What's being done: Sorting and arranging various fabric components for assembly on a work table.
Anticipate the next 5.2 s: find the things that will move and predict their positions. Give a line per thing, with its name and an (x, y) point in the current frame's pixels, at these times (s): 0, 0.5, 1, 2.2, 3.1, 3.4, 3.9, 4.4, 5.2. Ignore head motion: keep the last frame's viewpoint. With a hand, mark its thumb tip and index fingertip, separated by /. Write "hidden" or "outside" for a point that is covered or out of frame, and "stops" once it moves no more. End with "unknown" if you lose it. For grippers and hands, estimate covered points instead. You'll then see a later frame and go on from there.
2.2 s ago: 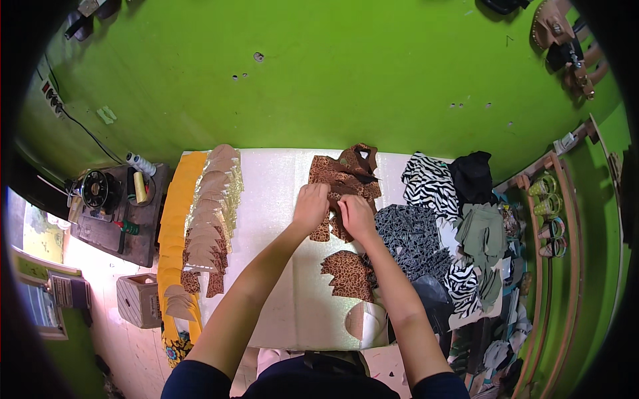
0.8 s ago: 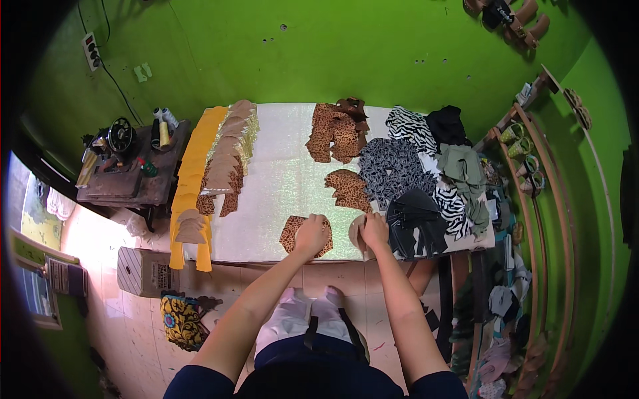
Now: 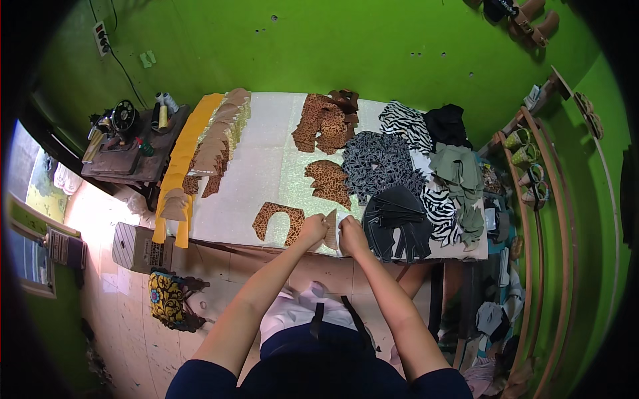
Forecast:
tan half-moon fabric piece: (330, 229) (329, 231) (318, 225) (318, 226) (317, 226) (317, 225) (306, 225) (294, 223) (286, 206)
tan half-moon piece with white back: (339, 237) (339, 233) (330, 235) (335, 238) (338, 233) (336, 232) (344, 232) (326, 223) (328, 213)
left hand: (329, 224)/(324, 221) (326, 226)/(320, 227) (318, 218)/(315, 218) (320, 216)/(316, 211) (317, 225)/(319, 218) (317, 227)/(318, 220) (306, 216)/(304, 211) (292, 215)/(290, 207) (277, 213)/(277, 206)
right hand: (342, 231)/(341, 227) (341, 231)/(335, 226) (331, 226)/(334, 212) (330, 212)/(329, 216) (331, 209)/(333, 213) (331, 208)/(334, 211) (343, 206)/(345, 208) (326, 200)/(323, 196) (301, 206)/(304, 205)

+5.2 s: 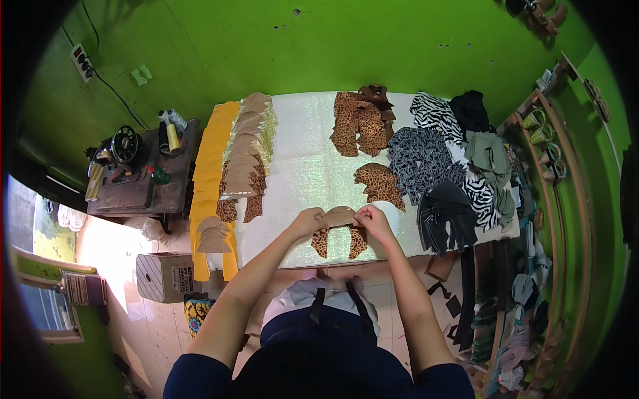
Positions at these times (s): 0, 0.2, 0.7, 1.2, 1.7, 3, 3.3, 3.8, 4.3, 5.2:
leopard-print U-shaped fabric piece: (339, 231) (339, 231) (339, 231) (339, 231) (339, 231) (240, 207) (249, 210) (236, 214) stops
tan half-moon fabric piece: (339, 216) (341, 220) (339, 223) (340, 223) (341, 223) (241, 193) (244, 193) (238, 197) stops
leopard-print U-shaped fabric piece: hidden hidden hidden hidden hidden hidden hidden (353, 127) (360, 106) (338, 137)
leopard-print U-shaped fabric piece: hidden hidden hidden hidden hidden hidden hidden hidden (355, 127) (326, 166)
left hand: (329, 224)/(325, 216) (329, 227)/(325, 222) (329, 228)/(323, 224) (329, 230)/(318, 225) (327, 230)/(324, 217) (234, 208)/(233, 197) (249, 215)/(250, 204) (328, 165)/(327, 160) (348, 133)/(350, 120) (329, 140)/(325, 140)
right hand: (354, 214)/(356, 213) (354, 222)/(359, 220) (354, 227)/(359, 224) (331, 247)/(335, 230) (354, 238)/(359, 224) (263, 201)/(263, 193) (261, 210)/(260, 202) (353, 152)/(353, 143) (368, 129)/(368, 121) (344, 134)/(343, 133)

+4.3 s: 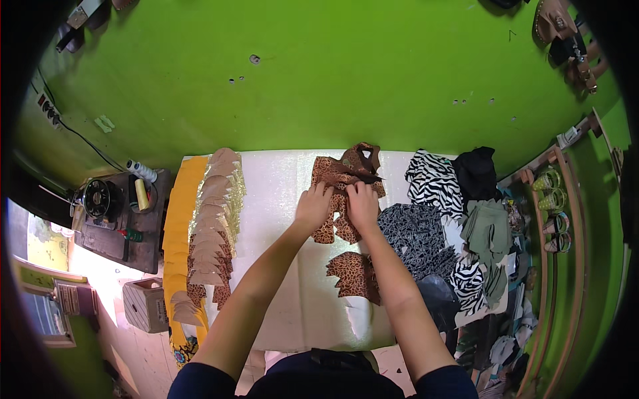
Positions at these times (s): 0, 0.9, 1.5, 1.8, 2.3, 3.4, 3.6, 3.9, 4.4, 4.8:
leopard-print U-shaped fabric piece: (339, 184) (304, 245) (271, 267) (258, 287) (250, 318) (315, 337) stops
leopard-print U-shaped fabric piece: (339, 187) (300, 239) (285, 234) (276, 236) (287, 251) stops
tan half-moon piece with white back: (359, 317) (359, 317) (359, 317) hidden hidden (352, 303) (353, 310) (359, 324) (347, 319) (340, 325)
tan half-moon piece with white back: hidden hidden hidden hidden hidden (353, 298) (353, 305) (359, 318) (346, 309) (339, 308)
left hand: (328, 204)/(331, 187) (300, 223)/(298, 219) (275, 241)/(289, 226) (266, 249)/(279, 239) (252, 270)/(260, 262) (307, 304)/(307, 296) (345, 318)/(343, 308) (366, 325)/(353, 302) (341, 300)/(341, 294) (332, 295)/(340, 290)
right hand: (352, 198)/(353, 190) (319, 218)/(317, 213) (296, 234)/(295, 212) (287, 239)/(288, 228) (288, 263)/(289, 257) (350, 305)/(361, 291) (350, 310)/(361, 297) (352, 307)/(360, 305) (355, 311)/(343, 303) (355, 309)/(341, 305)

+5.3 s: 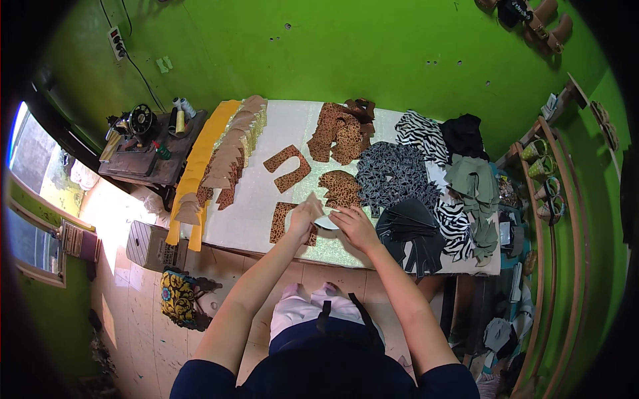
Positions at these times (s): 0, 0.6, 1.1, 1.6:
tan half-moon piece with white back: (313, 207) (297, 202) (285, 196) (290, 227)
left hand: (310, 201)/(318, 200) (287, 197)/(292, 194) (282, 188)/(287, 187) (307, 235)/(317, 218)
right hand: (341, 227)/(331, 217) (332, 226)/(329, 223) (345, 226)/(353, 218) (328, 224)/(329, 222)

